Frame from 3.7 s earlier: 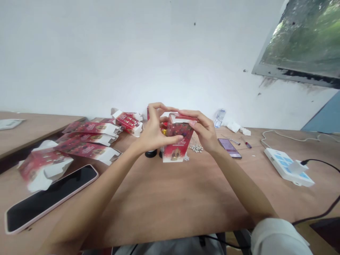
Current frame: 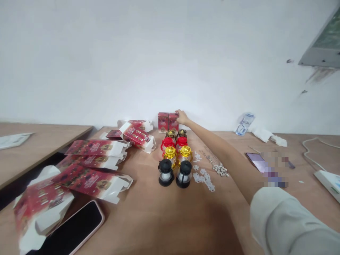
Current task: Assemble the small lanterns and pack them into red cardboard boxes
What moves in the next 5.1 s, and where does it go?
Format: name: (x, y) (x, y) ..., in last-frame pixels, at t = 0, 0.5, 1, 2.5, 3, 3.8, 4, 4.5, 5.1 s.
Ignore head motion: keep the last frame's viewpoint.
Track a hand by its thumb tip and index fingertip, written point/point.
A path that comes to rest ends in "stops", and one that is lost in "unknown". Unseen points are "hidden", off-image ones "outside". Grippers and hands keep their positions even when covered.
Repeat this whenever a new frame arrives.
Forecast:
small black lantern: (184, 174) (184, 174) (184, 174) (191, 183) (188, 192) (198, 205) (200, 207) (199, 206) (201, 192)
right hand: (175, 123)/(175, 113) (183, 121)/(187, 108) (223, 175)/(225, 166) (213, 189)/(209, 183) (220, 182)/(216, 182) (222, 173)/(219, 172) (222, 173)/(220, 174) (221, 172)/(221, 174) (225, 174)/(223, 174)

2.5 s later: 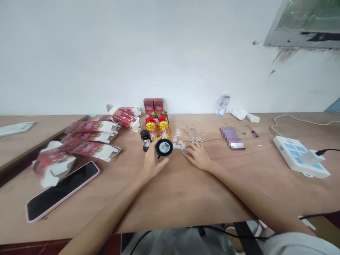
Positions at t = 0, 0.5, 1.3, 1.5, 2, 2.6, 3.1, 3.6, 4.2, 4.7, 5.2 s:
small black lantern: (164, 147) (161, 153) (168, 160) (170, 162) (169, 161) (171, 152) (177, 157) (173, 159) (176, 159) (175, 160) (172, 160)
button cell battery: hidden hidden hidden hidden hidden hidden (187, 149) (179, 160) (179, 159) (177, 161) hidden
left hand: (164, 156)/(161, 139) (161, 160)/(157, 141) (171, 163)/(170, 150) (172, 165)/(172, 152) (172, 165)/(171, 152) (174, 159)/(167, 142) (177, 163)/(175, 145) (179, 160)/(176, 150) (179, 160)/(176, 148) (179, 159)/(174, 154) (175, 159)/(173, 152)
right hand: (185, 154)/(183, 151) (189, 148)/(189, 150) (196, 144)/(194, 144) (196, 144)/(195, 145) (195, 144)/(197, 146) (198, 145)/(197, 146) (188, 148)/(187, 150) (182, 159)/(180, 159) (183, 161)/(179, 161) (181, 163)/(178, 161) (199, 146)/(197, 145)

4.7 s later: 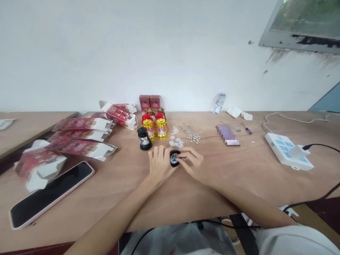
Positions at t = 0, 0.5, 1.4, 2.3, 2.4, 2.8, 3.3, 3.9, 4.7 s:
right hand: (180, 160)/(177, 159) (196, 143)/(195, 142) (181, 160)/(182, 158) (195, 141)/(194, 142) (194, 140)/(193, 141) (181, 159)/(178, 159) (182, 159)/(180, 160) (178, 161)/(181, 154) (176, 163)/(181, 155)

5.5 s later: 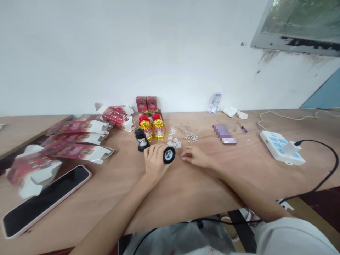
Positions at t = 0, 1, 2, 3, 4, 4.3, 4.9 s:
small black lantern: (168, 155) (174, 155) stops
white battery cover: (182, 157) (176, 155) stops
left hand: (172, 153)/(169, 147) (176, 157)/(173, 141) (179, 159)/(175, 147) (179, 159)/(176, 146) (175, 158)/(174, 151) (174, 158)/(174, 149) (173, 158)/(174, 150)
right hand: (183, 159)/(181, 160) (185, 159)/(176, 159) (182, 161)/(178, 162) (180, 159)/(180, 148) (176, 168)/(176, 159) (179, 135)/(178, 134) (175, 132)/(177, 131)

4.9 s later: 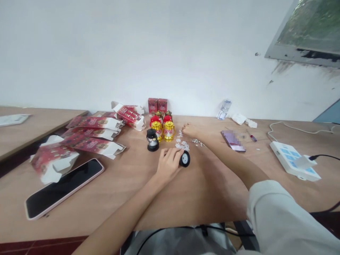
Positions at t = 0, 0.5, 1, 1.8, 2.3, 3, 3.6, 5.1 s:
small black lantern: (184, 159) (184, 158) (183, 158) (181, 156) (181, 156) (184, 161) (184, 161) (176, 146)
left hand: (182, 159)/(184, 151) (183, 159)/(184, 151) (182, 159)/(183, 151) (183, 157)/(181, 149) (182, 157)/(181, 149) (183, 158)/(186, 153) (184, 159)/(188, 154) (169, 145)/(173, 148)
right hand: (183, 134)/(184, 134) (182, 134)/(182, 133) (183, 134)/(182, 135) (187, 154)/(187, 154) (186, 154)/(184, 153) (188, 158)/(188, 156) (186, 159)/(187, 157) (207, 132)/(203, 129)

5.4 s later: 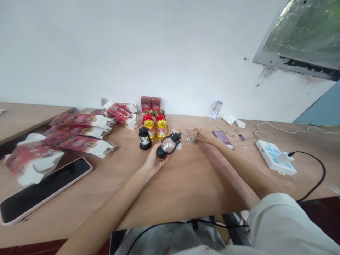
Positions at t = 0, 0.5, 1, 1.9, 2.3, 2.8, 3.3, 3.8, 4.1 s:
small black lantern: (168, 145) (169, 146) (169, 146) (174, 147) (176, 148) (177, 149) (178, 149) stops
thin wire lantern handle: hidden hidden (193, 133) (191, 141) (191, 142) (191, 143) (194, 143) (194, 145) (195, 147)
left hand: (162, 144)/(165, 146) (162, 144)/(165, 147) (162, 144)/(165, 146) (173, 148)/(168, 150) (175, 149)/(168, 150) (177, 151)/(170, 151) (178, 152)/(171, 151) (179, 154)/(172, 149) (180, 155)/(172, 150)
right hand: (197, 136)/(193, 131) (194, 141)/(193, 140) (194, 135)/(193, 135) (195, 140)/(194, 139) (195, 141)/(195, 140) (193, 142)/(193, 142) (198, 142)/(194, 137) (197, 143)/(192, 139) (196, 144)/(191, 142)

